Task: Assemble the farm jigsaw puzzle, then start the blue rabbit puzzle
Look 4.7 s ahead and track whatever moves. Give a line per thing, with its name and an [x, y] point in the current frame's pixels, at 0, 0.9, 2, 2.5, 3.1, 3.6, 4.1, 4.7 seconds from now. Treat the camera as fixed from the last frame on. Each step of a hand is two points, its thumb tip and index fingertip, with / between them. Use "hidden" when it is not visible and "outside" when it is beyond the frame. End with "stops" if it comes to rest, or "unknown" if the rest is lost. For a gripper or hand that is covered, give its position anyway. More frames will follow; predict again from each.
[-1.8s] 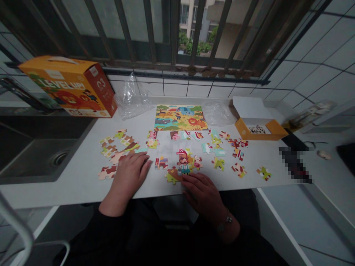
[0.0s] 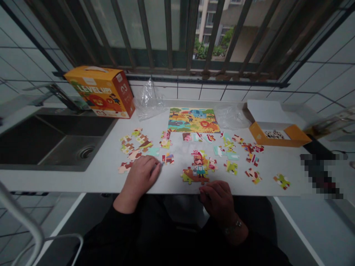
pink and brown cow puzzle piece: [125, 167] [126, 168] [155, 172] stops
left hand: [160, 165]/[159, 167] [127, 173]/[117, 169] [151, 171]/[157, 169] [165, 172]/[166, 168] [189, 182]/[187, 182] stops

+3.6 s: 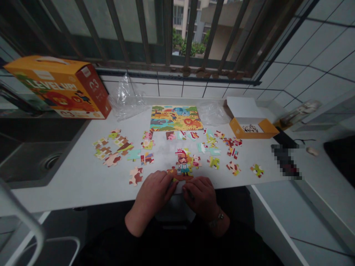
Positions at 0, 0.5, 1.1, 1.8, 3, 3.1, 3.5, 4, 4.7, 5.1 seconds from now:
pink and brown cow puzzle piece: [136, 176] [136, 176] [136, 176] hidden hidden hidden hidden hidden [135, 178] [128, 176]
yellow-green sheep puzzle piece: [147, 144] [147, 144] [147, 144] [147, 144] [161, 177] stops
left hand: [172, 182]/[172, 182] [171, 182]/[172, 182] [172, 182]/[171, 184] [162, 167]/[161, 167] [155, 184]/[159, 174] [155, 184]/[159, 174] [160, 186]/[166, 177] [158, 185]/[161, 176] [135, 184]/[137, 168] [134, 179]/[126, 173]

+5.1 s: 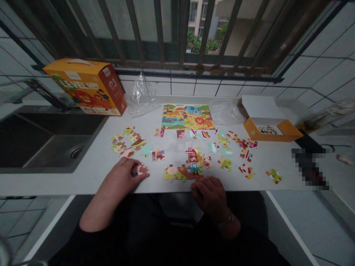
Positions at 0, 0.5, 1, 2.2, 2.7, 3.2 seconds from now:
red, purple and yellow barn puzzle piece: [159, 155] [159, 155] [172, 158] [172, 159] [171, 153] [170, 153]
yellow-green sheep puzzle piece: [171, 172] [171, 172] [171, 172] [172, 174] [173, 164] hidden
joined farmer puzzle section: [193, 163] [193, 163] [193, 163] [193, 162] [190, 155] [190, 155]
left hand: [146, 173]/[139, 167] [156, 158]/[159, 151] [170, 164]/[172, 162] [174, 181]/[176, 168] [173, 168]/[175, 160] [172, 167]/[174, 160]

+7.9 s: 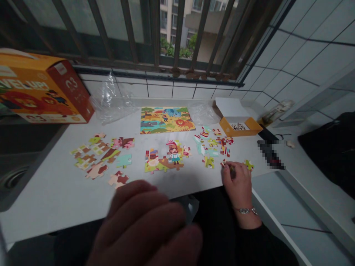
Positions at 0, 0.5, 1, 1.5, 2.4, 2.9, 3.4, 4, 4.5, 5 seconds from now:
red barn door puzzle piece: [222, 142] [223, 140] [222, 141] [177, 143] [163, 151] stops
red barn window puzzle piece: [229, 141] [229, 141] [229, 141] [229, 141] [229, 141] [229, 141] [229, 140] [173, 142] [163, 145] [154, 145]
right hand: [226, 168]/[226, 165] [225, 143]/[223, 138] [223, 145]/[222, 141] [181, 141]/[181, 138] [162, 154]/[164, 151] [170, 145]/[171, 143] [225, 141]/[229, 144] [176, 139]/[178, 131] [164, 142]/[161, 140] [157, 145]/[152, 141]

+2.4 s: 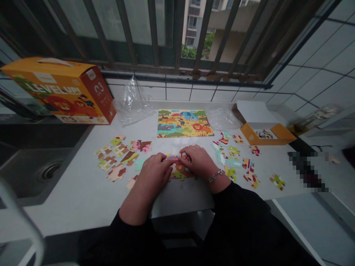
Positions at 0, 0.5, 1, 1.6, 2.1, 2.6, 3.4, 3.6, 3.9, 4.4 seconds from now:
red barn window puzzle piece: [255, 150] [255, 150] [253, 149] [193, 148] [180, 150] [172, 149] [170, 151] stops
left hand: [169, 169]/[174, 162] [170, 167]/[173, 164] [172, 167]/[173, 165] [173, 171]/[175, 167] [174, 170]/[176, 168] [173, 171]/[177, 166] [173, 171]/[177, 165] [172, 172]/[174, 168] [172, 173]/[173, 165] [168, 178]/[172, 167]
right hand: [179, 159]/[180, 155] [188, 150]/[188, 148] [248, 149]/[252, 152] [195, 145]/[197, 136] [182, 147]/[178, 145] [174, 149]/[169, 145] [170, 153]/[167, 149] [189, 135]/[185, 133] [215, 128]/[212, 127] [259, 173]/[260, 174]

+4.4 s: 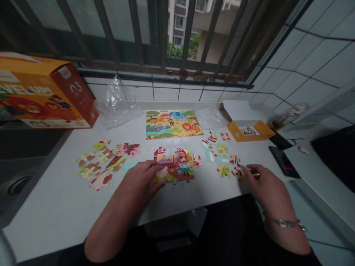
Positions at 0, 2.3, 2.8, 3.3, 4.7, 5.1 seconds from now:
pink and brown cow puzzle piece: [118, 190] [118, 190] [118, 195] hidden [196, 152] [194, 155]
right hand: [244, 169]/[245, 169] [184, 172]/[184, 169] [122, 202]/[121, 197] unknown

